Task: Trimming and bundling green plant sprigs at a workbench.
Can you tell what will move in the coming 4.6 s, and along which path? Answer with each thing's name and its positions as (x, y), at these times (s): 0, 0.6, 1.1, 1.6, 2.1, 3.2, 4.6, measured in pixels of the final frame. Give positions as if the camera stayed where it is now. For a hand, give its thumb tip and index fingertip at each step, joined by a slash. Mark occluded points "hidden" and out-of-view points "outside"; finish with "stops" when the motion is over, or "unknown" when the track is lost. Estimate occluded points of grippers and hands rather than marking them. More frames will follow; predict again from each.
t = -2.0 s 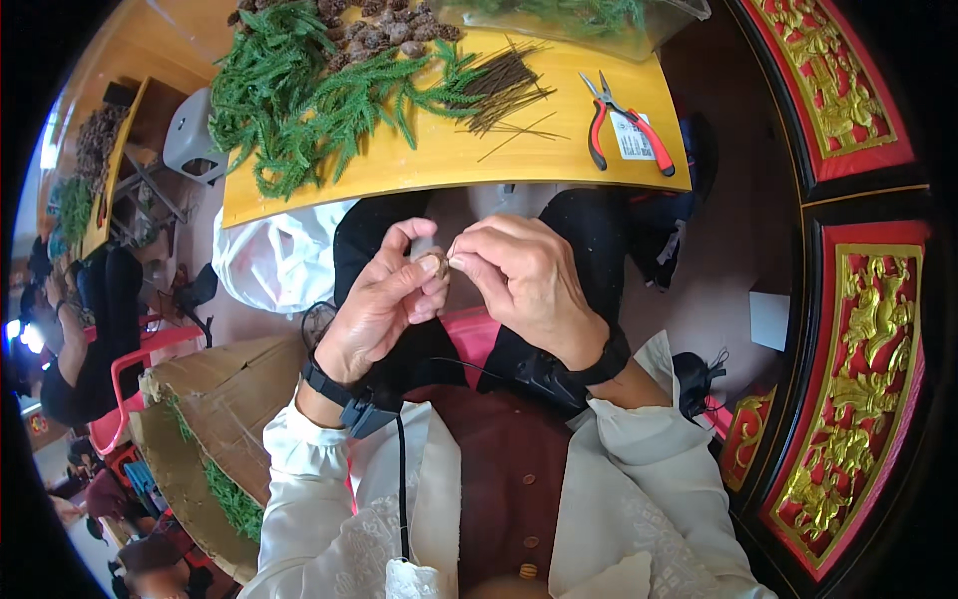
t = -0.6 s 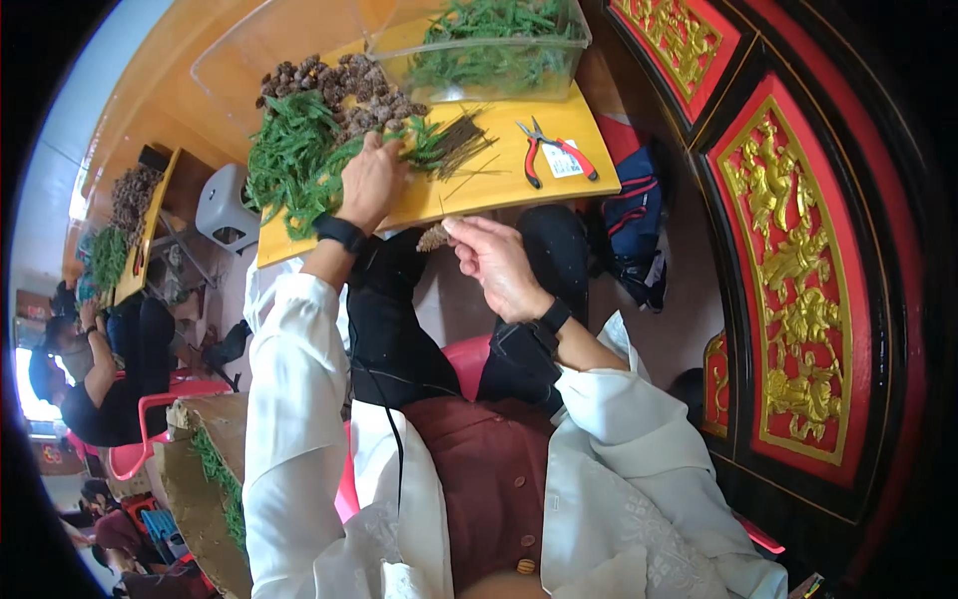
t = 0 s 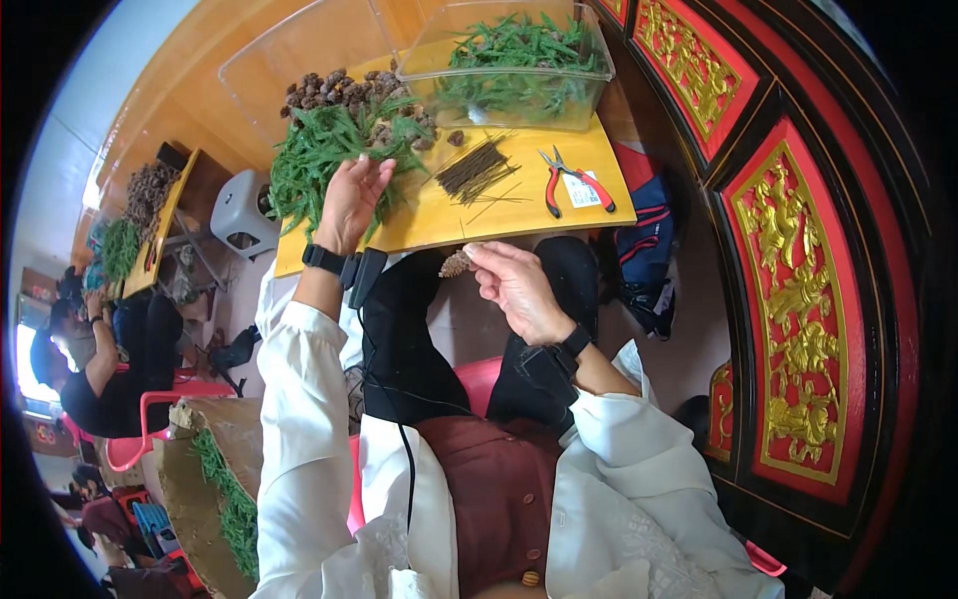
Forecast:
small brown pine cone on a wire: (455, 264) (458, 262) (494, 263) (462, 288) (460, 312) (457, 312) (457, 298)
branched green fir sprig: (392, 156) (388, 173) (419, 190) (441, 250) (430, 272) (429, 285) (434, 304)
left hand: (362, 156)/(369, 156) (358, 174)/(364, 177) (394, 229)/(395, 219) (418, 292)/(428, 274) (407, 280)/(429, 275) (384, 275)/(419, 265) (412, 286)/(424, 284)
right hand: (474, 250)/(469, 252) (474, 246)/(467, 248) (513, 235)/(502, 240) (477, 262)/(464, 270) (469, 286)/(460, 291) (459, 293)/(457, 296) (464, 280)/(460, 281)

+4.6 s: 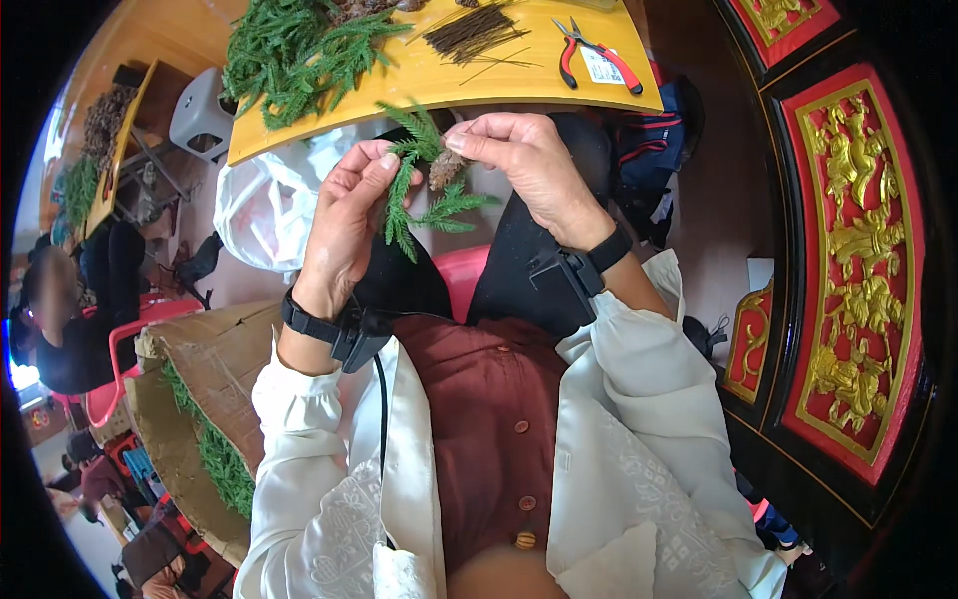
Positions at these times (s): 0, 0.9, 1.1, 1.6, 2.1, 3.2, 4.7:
small brown pine cone on a wire: (445, 169) (456, 173) (463, 172) (448, 213) (451, 218) (443, 203) (444, 214)
branched green fir sprig: (416, 172) (422, 168) (423, 163) (413, 157) (396, 154) (399, 167) (409, 182)
left hand: (387, 153)/(403, 152) (396, 172)/(407, 140) (394, 168)/(400, 133) (392, 175)/(381, 133) (362, 191)/(361, 154) (375, 183)/(387, 172) (395, 196)/(391, 195)
right hand: (455, 146)/(449, 149) (468, 142)/(446, 145) (474, 141)/(460, 149) (446, 205)/(451, 195) (453, 213)/(461, 200) (450, 198)/(455, 189) (451, 209)/(456, 197)

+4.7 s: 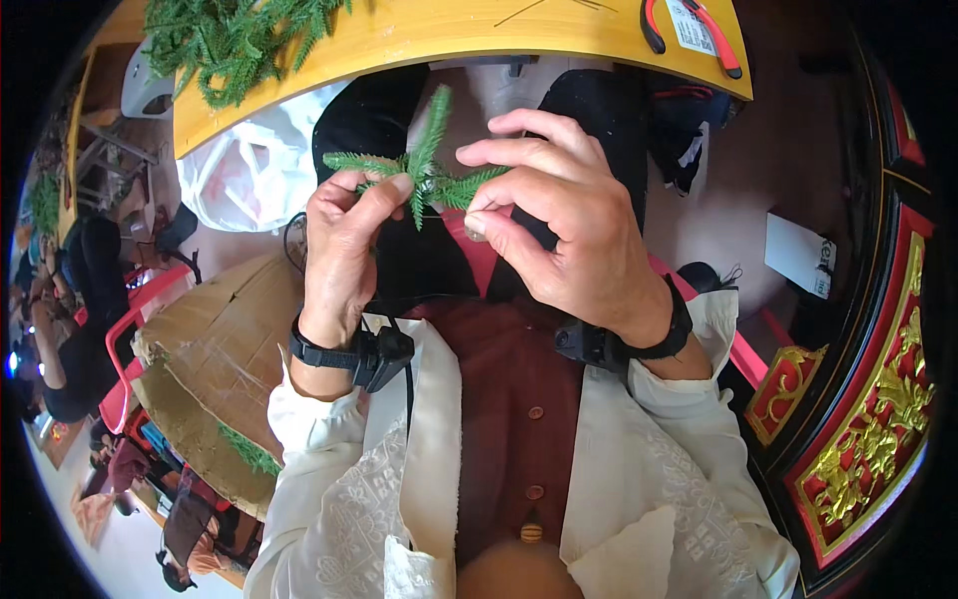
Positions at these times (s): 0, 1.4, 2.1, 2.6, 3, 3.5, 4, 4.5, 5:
small brown pine cone on a wire: (476, 231) hidden (470, 218) (491, 177) (518, 144) (495, 178) (496, 180) (481, 196) (451, 227)
branched green fir sprig: (421, 174) (428, 161) (443, 195) (483, 169) (479, 162) (452, 164) (447, 157) (440, 155) (437, 167)
left hand: (400, 187)/(394, 184) (410, 184)/(372, 123) (399, 179)/(404, 139) (454, 229)/(453, 177) (456, 203)/(455, 161) (419, 181)/(426, 151) (415, 197)/(414, 138) (403, 175)/(408, 142) (405, 180)/(414, 151)
right hand: (484, 221)/(494, 208) (462, 251)/(464, 241) (485, 206)/(486, 198) (520, 149)/(497, 147) (561, 124)/(526, 122) (528, 146)/(496, 141) (527, 148)/(498, 142) (500, 178)/(499, 167) (462, 212)/(461, 203)

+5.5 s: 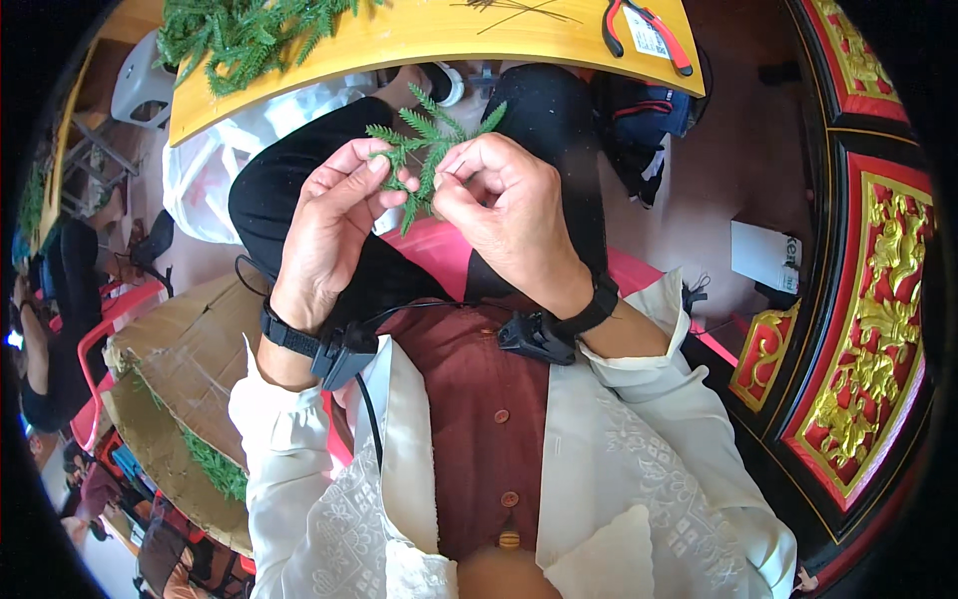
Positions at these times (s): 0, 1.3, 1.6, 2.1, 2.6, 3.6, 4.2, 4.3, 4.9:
small brown pine cone on a wire: hidden hidden hidden hidden hidden (423, 270) (426, 244) (427, 236) (413, 250)
branched green fir sprig: (430, 148) (428, 148) (435, 147) (405, 162) (395, 186) (441, 292) (448, 256) (448, 249) (433, 277)
left hand: (381, 159)/(395, 152) (393, 166)/(404, 166) (402, 174)/(409, 173) (407, 182)/(405, 178) (411, 187)/(409, 179) (434, 227)/(446, 227) (441, 208)/(441, 208) (436, 195)/(433, 196) (426, 201)/(433, 202)
right hand: (447, 187)/(457, 182) (428, 196)/(440, 181) (419, 197)/(433, 180) (411, 210)/(421, 179) (429, 176)/(428, 150) (448, 212)/(432, 207) (454, 195)/(440, 185) (443, 188)/(430, 173) (458, 197)/(426, 174)

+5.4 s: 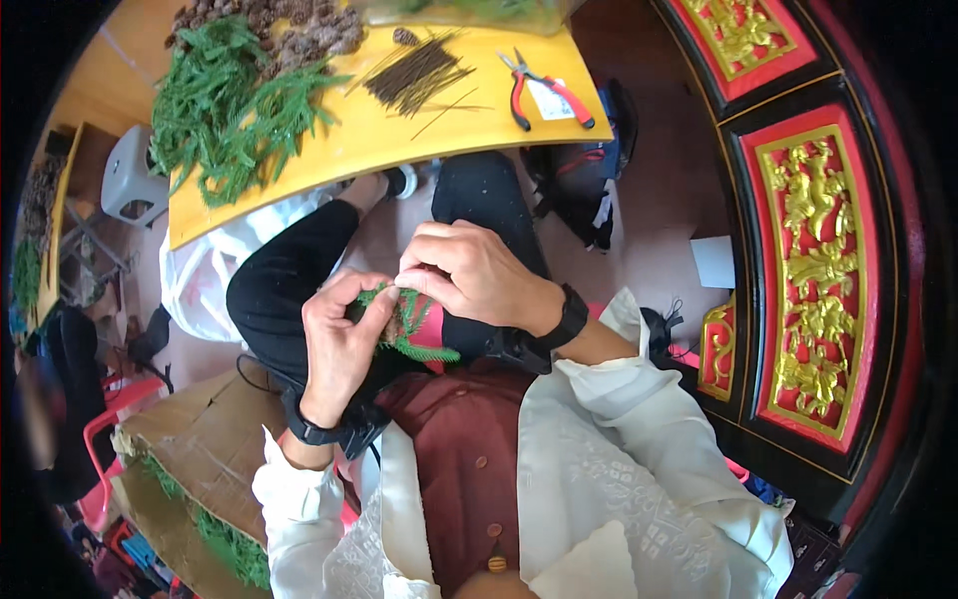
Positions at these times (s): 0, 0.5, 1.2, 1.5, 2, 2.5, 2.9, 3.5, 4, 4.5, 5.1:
small brown pine cone on a wire: (392, 325) (370, 316) (351, 320) (342, 327) (341, 319) (343, 334) (330, 351) (356, 320) (346, 332) (350, 323) (345, 303)
branched green fir sprig: (409, 329) (392, 303) (380, 334) (373, 345) (371, 341) (373, 352) (359, 373) (385, 323) (380, 349) (390, 341) (374, 303)
red and black needle-nose pliers: (531, 79) (530, 80) (414, 220) (405, 242) (406, 251) (399, 251) (398, 275) (409, 232) (407, 244) stops
left hand: (396, 291)/(395, 292) (364, 267)/(371, 272) (340, 269)/(349, 261) (341, 279)/(352, 271) (344, 275)/(349, 267) (349, 286)/(357, 277) (347, 325)/(369, 305) (352, 271)/(361, 264) (352, 282)/(362, 274) (361, 279)/(364, 281) (346, 263)/(346, 263)
right hand: (413, 280)/(420, 273) (526, 113)/(555, 89) (436, 232)/(408, 211) (439, 254)/(394, 229) (435, 265)/(420, 252) (426, 258)/(393, 233) (414, 267)/(389, 251) (432, 250)/(404, 224) (432, 247)/(400, 226) (439, 243)/(415, 227) (428, 260)/(435, 247)

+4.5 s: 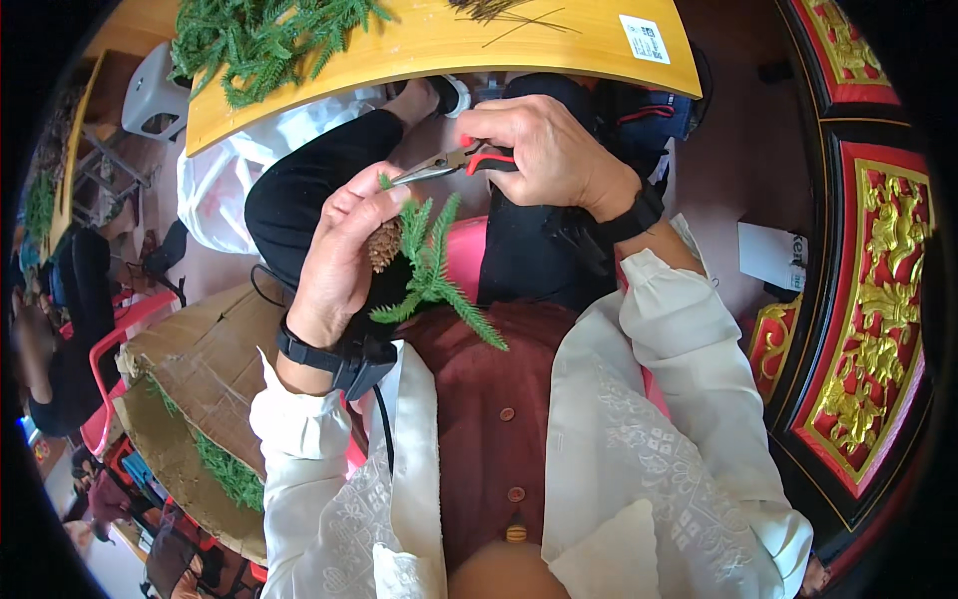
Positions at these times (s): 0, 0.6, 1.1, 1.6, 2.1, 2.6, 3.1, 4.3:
small brown pine cone on a wire: (383, 244) (379, 220) (383, 215) (375, 168) hidden hidden hidden hidden
branched green fir sprig: (428, 270) (413, 223) (415, 221) (408, 184) (387, 164) (400, 210) (417, 217) (425, 240)
red and black needle-nose pliers: (465, 159) (466, 159) (450, 170) (433, 119) (414, 81) (428, 105) (457, 189) (461, 206)
left hand: (403, 194)/(406, 197) (386, 174)/(386, 174) (386, 170)/(389, 169) (370, 143)/(379, 145) (353, 154)/(356, 139) (361, 193)/(365, 173) (369, 197)/(372, 179) (381, 212)/(390, 205)
right hand: (497, 166)/(473, 144) (482, 183)/(491, 170) (477, 194)/(481, 176) (472, 114)/(469, 106) (404, 127)/(414, 99) (385, 160)/(392, 151) (467, 215)/(490, 192) (475, 242)/(502, 226)

